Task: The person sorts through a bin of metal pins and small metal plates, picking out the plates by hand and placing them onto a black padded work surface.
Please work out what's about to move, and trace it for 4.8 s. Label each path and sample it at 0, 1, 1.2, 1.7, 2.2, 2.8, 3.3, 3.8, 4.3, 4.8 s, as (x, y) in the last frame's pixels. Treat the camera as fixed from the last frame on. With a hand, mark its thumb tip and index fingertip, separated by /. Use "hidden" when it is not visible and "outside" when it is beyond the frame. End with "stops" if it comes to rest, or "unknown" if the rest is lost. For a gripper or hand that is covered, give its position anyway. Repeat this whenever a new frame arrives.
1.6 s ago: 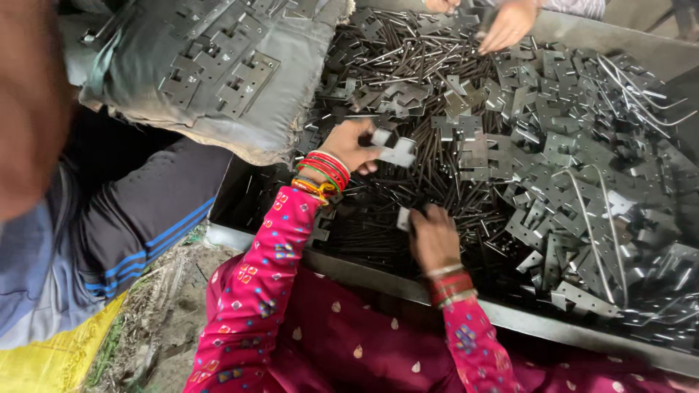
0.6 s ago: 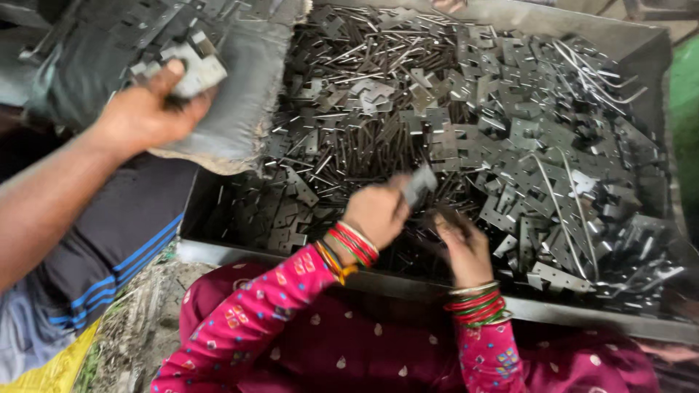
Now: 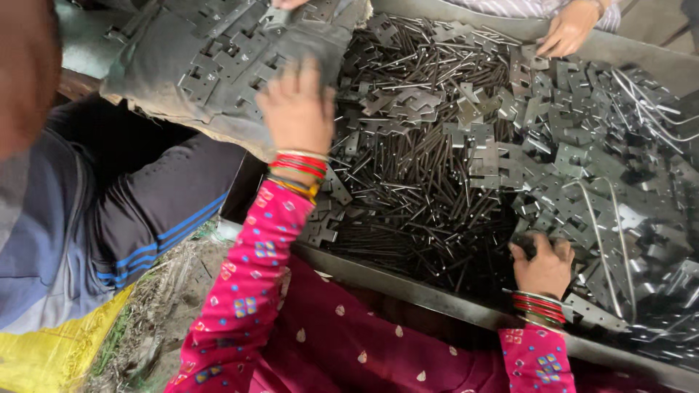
notched steel hinge plate: hidden hidden hidden (408, 175) (460, 232) (437, 184) (415, 130) (266, 68) (265, 83) (265, 83)
notched steel hinge plate: hidden (430, 237) (428, 232) (476, 238) (473, 234) (433, 182) (410, 130) (331, 103) (255, 78) (255, 78)
notched steel hinge plate: hidden hidden hidden hidden hidden hidden (560, 262) (571, 266) (585, 278) (460, 252)
left hand: (327, 94)/(308, 64) (333, 160)/(329, 156) (338, 167)/(336, 163) (405, 176)/(410, 163) (450, 249)/(450, 221) (424, 192)/(432, 172) (388, 146)/(400, 132) (302, 83)/(288, 48) (373, 159)/(373, 162) (414, 200)/(403, 189)
right hand: (513, 246)/(531, 236) (431, 247)/(440, 233) (426, 246)/(438, 232) (457, 235)/(469, 230) (489, 237)/(462, 226) (500, 250)/(513, 241) (574, 279)/(569, 272) (565, 288)/(557, 266) (574, 288)/(584, 261) (446, 256)/(445, 236)

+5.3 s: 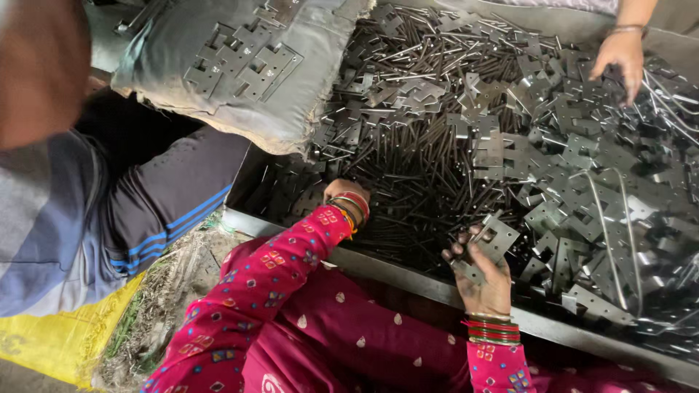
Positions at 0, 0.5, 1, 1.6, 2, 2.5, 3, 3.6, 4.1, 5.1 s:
long bent metal tongs: (615, 240) (615, 240) (615, 240) (615, 240) (605, 211) (527, 189) (351, 217) (412, 215) (476, 200) (536, 255)
notched steel hinge plate: (487, 247) (496, 244) (475, 245) (450, 205) (445, 186) (278, 52) (266, 58) hidden hidden hidden
notched steel hinge plate: hidden (417, 202) (455, 202) (453, 201) (448, 186) (282, 51) (275, 64) hidden hidden hidden
left hand: (358, 205)/(351, 203) (404, 212)/(409, 187) (453, 213)/(447, 194) (435, 211)/(446, 191) (423, 201)/(438, 178) (273, 66)/(268, 39) (350, 91)/(345, 80) (396, 201)/(387, 183) (397, 204)/(396, 191) (417, 207)/(412, 193)
right hand: (476, 245)/(476, 232) (489, 237)/(481, 225) (491, 234)/(473, 219) (585, 246)/(641, 238) (601, 247)/(655, 257) (565, 238)/(586, 231) (426, 230)/(389, 198) (523, 220)/(475, 195) (564, 243)/(564, 194) (604, 300)/(616, 242)

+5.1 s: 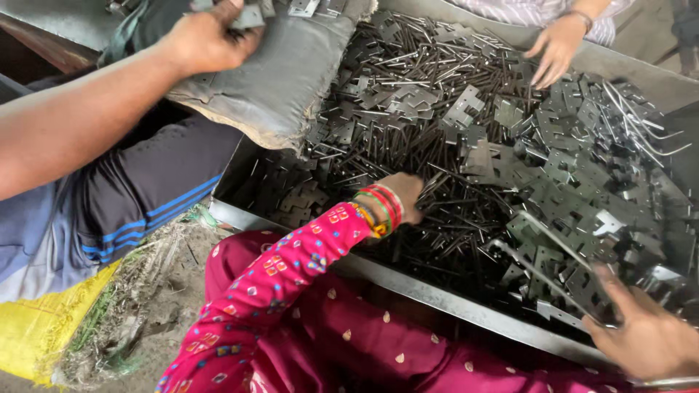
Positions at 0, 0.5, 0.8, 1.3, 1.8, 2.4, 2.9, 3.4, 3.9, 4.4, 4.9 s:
long bent metal tongs: (552, 265) (470, 197) (352, 137) (372, 170) (305, 181) (390, 205) (330, 200) (400, 204) (412, 208) (452, 223) (505, 235)
left hand: (415, 215)/(410, 201) (349, 204)/(340, 188) (292, 174)/(279, 174) (282, 161)/(274, 163) (262, 155)/(259, 152) (263, 155)/(261, 158) (267, 154)/(265, 157) (268, 155)/(261, 159) (275, 159)/(265, 156) (276, 161)/(266, 157) (343, 207)/(335, 196)
right hand: (586, 317)/(600, 262) (486, 252)/(491, 227) (358, 163)/(374, 141) (422, 192)/(405, 154) (342, 199)/(332, 166) (442, 234)/(417, 187) (375, 205)/(349, 182) (481, 233)/(444, 186) (477, 219)/(438, 187) (496, 245)/(482, 202) (511, 290)/(533, 266)

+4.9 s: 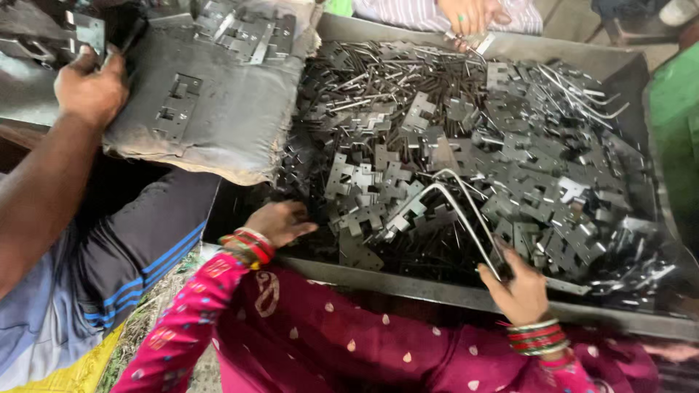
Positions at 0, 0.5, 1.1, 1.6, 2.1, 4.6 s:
long bent metal tongs: (464, 218) (523, 213) (559, 217) (503, 206) outside outside
notched steel hinge plate: hidden hidden hidden hidden (558, 263) (492, 191)
left hand: (314, 228)/(307, 219) (381, 210)/(374, 208) (404, 238)/(396, 233) (399, 203)/(405, 193) (517, 219)/(542, 206) unknown
right hand: (485, 267)/(499, 240) (485, 252)/(507, 239) (494, 247)/(486, 242) (506, 232)/(500, 240) (557, 267)/(563, 254) (496, 222)/(503, 229)

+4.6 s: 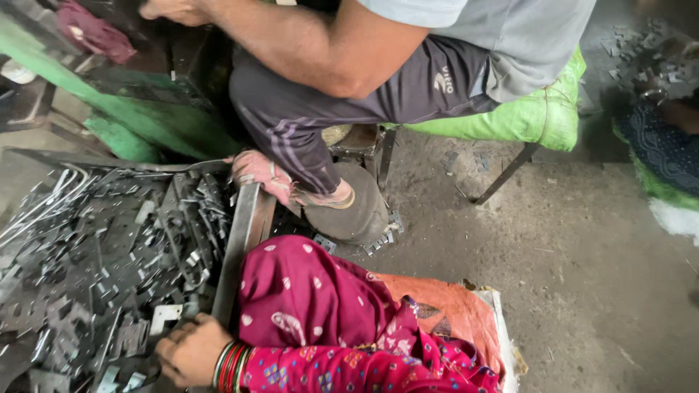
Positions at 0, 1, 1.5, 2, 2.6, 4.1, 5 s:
notched steel hinge plate: (166, 320) (277, 312) (214, 346) (170, 386) (195, 382) outside outside
right hand: (208, 312)/(217, 304) (293, 284)/(291, 277) (236, 314)/(235, 307) (207, 316)/(190, 317) outside (136, 377)/(137, 373) (151, 298)/(141, 315)

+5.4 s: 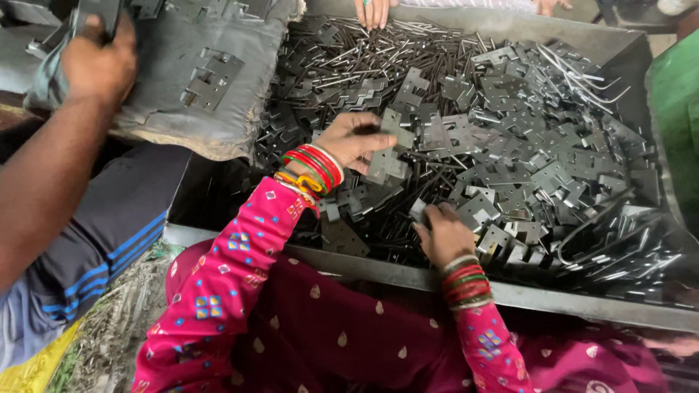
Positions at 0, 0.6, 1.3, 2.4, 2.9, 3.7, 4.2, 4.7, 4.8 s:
notched steel hinge plate: (422, 213) (460, 228) hidden (154, 73) (154, 73) (154, 73) hidden hidden hidden
notched steel hinge plate: (389, 147) (435, 188) (141, 42) (166, 75) stops
notched steel hinge plate: hidden hidden hidden (451, 225) (501, 223) (336, 52) (135, 14) (134, 69) (134, 69)
notched steel hinge plate: hidden hidden hidden (373, 144) (406, 148) (339, 49) (140, 13) (146, 68) (146, 68)
notched steel hinge plate: hidden hidden hidden hidden hidden (451, 217) (447, 223) (570, 218) (584, 200)
left hand: (393, 137)/(391, 135) (440, 203)/(431, 196) (162, 50)/(161, 40) (387, 171)/(388, 161) (406, 141)/(406, 126) (321, 95)/(318, 89) (163, 32)/(150, 13) (392, 174)/(386, 164) (396, 191)/(388, 181)
right hand: (418, 221)/(430, 214) (478, 203)/(460, 202) (484, 215)/(497, 203) (438, 223)/(442, 219) (514, 216)/(508, 212) (442, 220)/(452, 207) (449, 224)/(454, 210) (574, 230)/(577, 226) (588, 241)/(597, 235)

